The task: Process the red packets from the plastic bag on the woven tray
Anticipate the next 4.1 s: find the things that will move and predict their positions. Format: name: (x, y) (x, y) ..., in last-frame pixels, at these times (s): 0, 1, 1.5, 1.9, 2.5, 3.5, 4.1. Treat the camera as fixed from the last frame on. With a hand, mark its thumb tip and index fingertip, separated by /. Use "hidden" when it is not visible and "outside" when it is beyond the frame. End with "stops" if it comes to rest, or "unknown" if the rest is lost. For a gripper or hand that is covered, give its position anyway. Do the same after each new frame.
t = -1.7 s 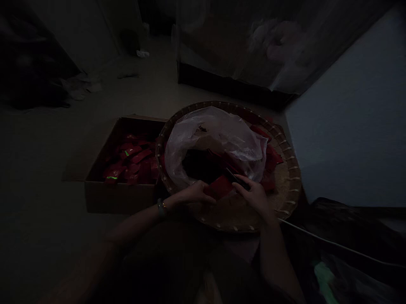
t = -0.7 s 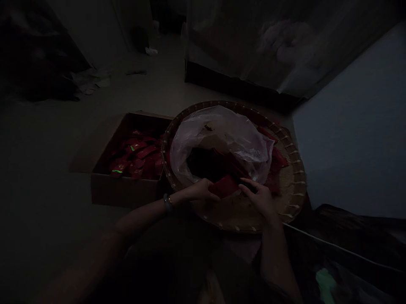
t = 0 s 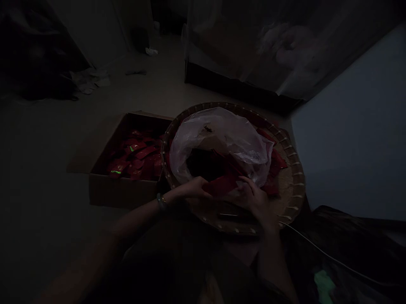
red foil packet: hidden (217, 159) (217, 177) (215, 182) (217, 176) (218, 178) (206, 170)
left hand: (213, 201)/(213, 196) (207, 167)/(205, 163) (215, 173)/(217, 172) (214, 175)/(216, 173) (211, 176)/(214, 174) (213, 179)/(219, 171) (203, 176)/(207, 164)
right hand: (241, 185)/(237, 179) (215, 159)/(216, 161) (226, 169)/(231, 156) (225, 174)/(221, 164) (224, 176)/(224, 175) (225, 168)/(208, 170) (219, 186)/(214, 170)

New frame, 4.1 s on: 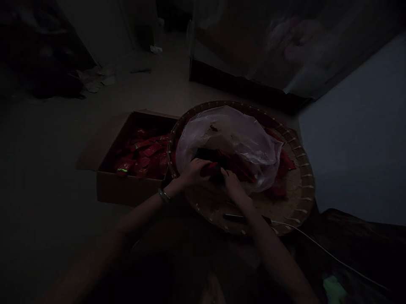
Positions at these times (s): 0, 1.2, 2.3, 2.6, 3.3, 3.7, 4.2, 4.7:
right hand: (224, 186)/(219, 169) (214, 174)/(212, 171) (232, 172)/(233, 161) (226, 169)/(225, 160) (222, 171)/(217, 167) (225, 167)/(222, 156) (227, 168)/(220, 159) (220, 168)/(221, 161)

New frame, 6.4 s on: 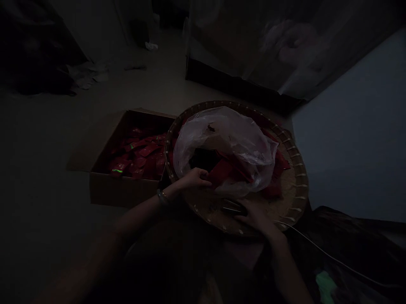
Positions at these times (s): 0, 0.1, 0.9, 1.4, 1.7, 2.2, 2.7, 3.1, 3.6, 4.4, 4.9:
black corded heat sealer: (242, 212) (247, 204) (249, 179) (253, 177) (252, 180) (256, 183) (247, 201) (240, 215) (240, 220) (242, 215) (242, 215)
red foil packet: (219, 174) (220, 175) (228, 183) (228, 180) (228, 182) (224, 179) (222, 176) (223, 181) (176, 127) hidden hidden
red foil packet: hidden hidden hidden hidden hidden hidden hidden hidden hidden (233, 153) (222, 173)
left hand: (213, 186)/(213, 183) (212, 187)/(213, 183) (219, 192)/(220, 189) (218, 191)/(218, 188) (219, 192)/(219, 189) (214, 187)/(214, 185) (212, 185)/(212, 182) (214, 191)/(214, 188) (184, 140)/(183, 139) (214, 167)/(211, 157) (217, 174)/(224, 171)
right hand: (238, 215)/(233, 199) (243, 209)/(240, 195) (241, 183)/(242, 175) (246, 180)/(246, 174) (243, 181)/(243, 175) (248, 188)/(247, 179) unknown

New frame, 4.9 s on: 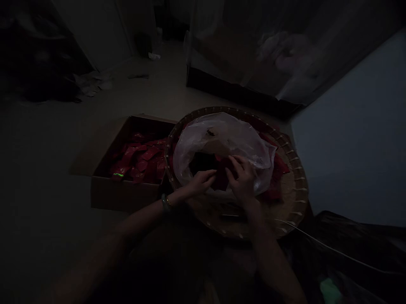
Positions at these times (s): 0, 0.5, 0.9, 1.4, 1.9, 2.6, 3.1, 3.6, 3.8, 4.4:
red foil packet: (221, 177) (219, 182) (218, 180) (220, 177) (221, 178) (209, 170) (205, 165) stops
left hand: (216, 177)/(222, 175) (214, 178)/(220, 174) (214, 178)/(220, 175) (212, 177)/(213, 176) (210, 177)/(214, 172) (206, 176)/(207, 164) (204, 173)/(203, 159) stops
right hand: (228, 168)/(230, 156) (230, 172)/(229, 166) (227, 174)/(230, 173) (230, 176)/(229, 182) (230, 177)/(221, 179) (229, 174)/(225, 170) (215, 183)/(213, 172) (206, 178)/(205, 167) (206, 179)/(205, 168) (213, 176)/(211, 170)

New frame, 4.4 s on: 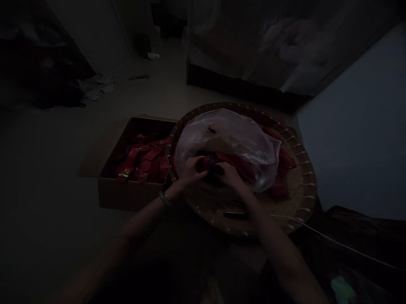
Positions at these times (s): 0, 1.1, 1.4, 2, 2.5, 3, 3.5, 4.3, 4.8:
red foil packet: (206, 165) (213, 168) (212, 167) (212, 169) (211, 171) (210, 172) (207, 170) stops
left hand: (207, 171)/(206, 158) (210, 174)/(212, 160) (211, 175)/(212, 160) (210, 176)/(211, 163) (211, 177)/(212, 165) (211, 178)/(210, 166) (210, 176)/(208, 166) (212, 175)/(205, 162) (212, 177)/(206, 162)
right hand: (216, 174)/(213, 168) (229, 165)/(229, 158) (222, 167)/(220, 160) (219, 169)/(216, 165) (216, 170)/(215, 166) (216, 170)/(214, 167) (208, 169)/(206, 165) (216, 178)/(211, 173) (218, 180)/(215, 172)

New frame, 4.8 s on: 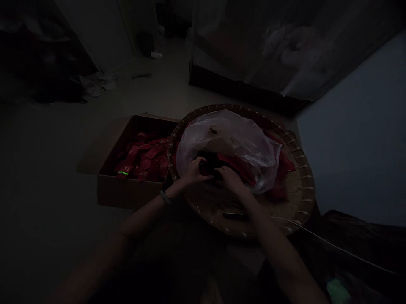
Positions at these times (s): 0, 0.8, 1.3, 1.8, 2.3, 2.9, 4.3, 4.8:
black corded heat sealer: (244, 216) (244, 216) (244, 216) (244, 216) (244, 216) (244, 216) (244, 216) (246, 199)
red foil packet: (207, 168) (212, 169) (212, 169) (219, 172) (218, 170) (221, 175) (223, 177) (218, 172)
left hand: (213, 177)/(207, 163) (214, 177)/(210, 164) (212, 174)/(211, 165) (214, 181)/(216, 174) (217, 178)/(216, 171) (217, 186)/(219, 179) (217, 188)/(217, 182) (215, 187)/(218, 178)
right hand: (218, 180)/(215, 172) (220, 167)/(217, 162) (209, 172)/(211, 159) (227, 163)/(225, 160) (222, 165)/(224, 164) (222, 175)/(221, 176) (235, 188)/(236, 180) unknown

